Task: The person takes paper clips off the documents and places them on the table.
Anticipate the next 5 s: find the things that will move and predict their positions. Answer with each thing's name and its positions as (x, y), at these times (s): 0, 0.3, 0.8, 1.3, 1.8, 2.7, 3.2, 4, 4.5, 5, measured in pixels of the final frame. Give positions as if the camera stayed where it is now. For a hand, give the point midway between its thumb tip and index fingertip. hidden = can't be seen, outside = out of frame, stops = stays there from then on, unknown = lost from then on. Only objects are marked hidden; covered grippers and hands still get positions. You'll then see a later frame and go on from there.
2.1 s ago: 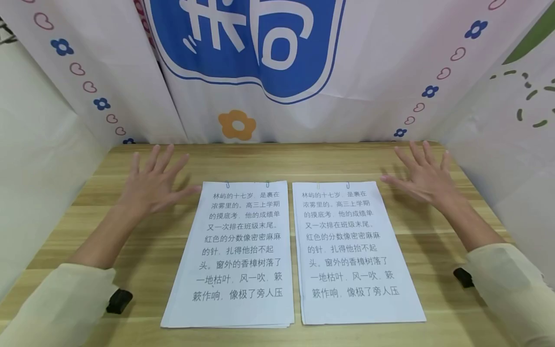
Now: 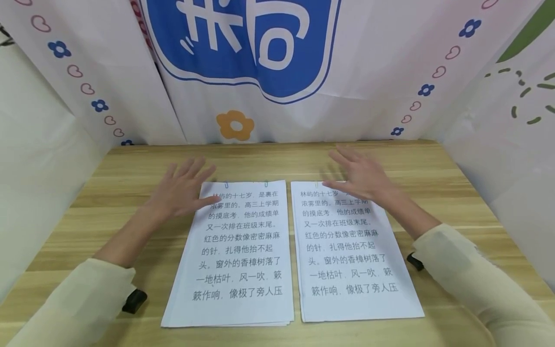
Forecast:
right hand: (319, 167) (308, 171) (292, 177) (278, 180) (274, 181) (268, 184) stops

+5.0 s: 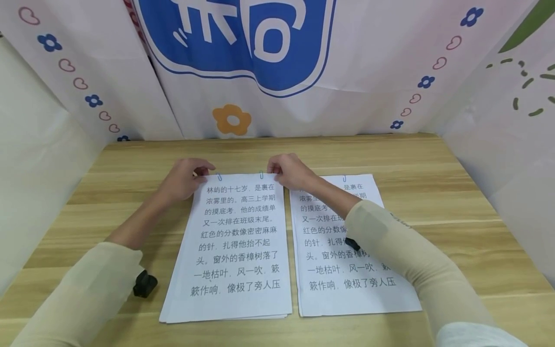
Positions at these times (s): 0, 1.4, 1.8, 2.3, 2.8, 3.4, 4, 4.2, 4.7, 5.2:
left hand: (201, 173) (204, 173) (208, 172) stops

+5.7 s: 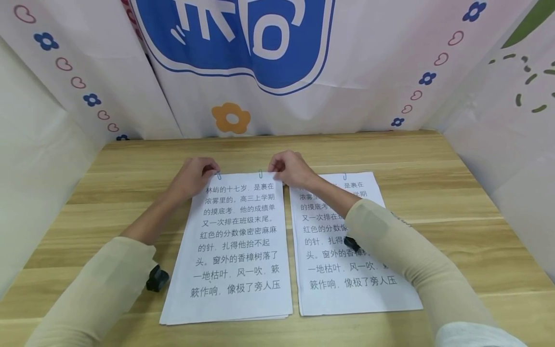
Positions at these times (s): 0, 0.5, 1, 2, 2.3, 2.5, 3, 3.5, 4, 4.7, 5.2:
blue paper clip: (219, 175) (219, 176) (219, 174) (218, 170) (218, 168) (217, 166) stops

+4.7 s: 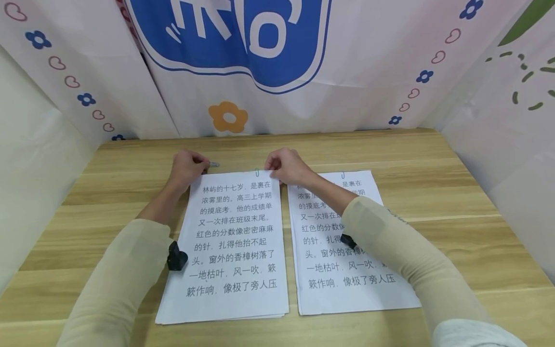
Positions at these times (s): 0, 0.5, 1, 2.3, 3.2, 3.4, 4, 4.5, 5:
left hand: (201, 163) (200, 163) (199, 163) (207, 163) (226, 164) (229, 166) (240, 169) (248, 170) (249, 170)

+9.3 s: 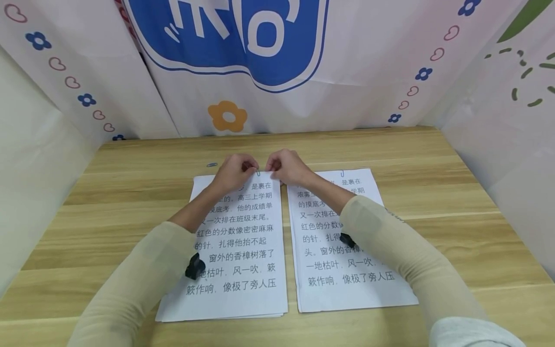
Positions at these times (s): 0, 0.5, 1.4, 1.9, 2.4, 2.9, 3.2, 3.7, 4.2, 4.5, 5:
green paper clip: (258, 173) (258, 173) (258, 173) (259, 172) (258, 171) (259, 170) (259, 168) (259, 166) (259, 164) stops

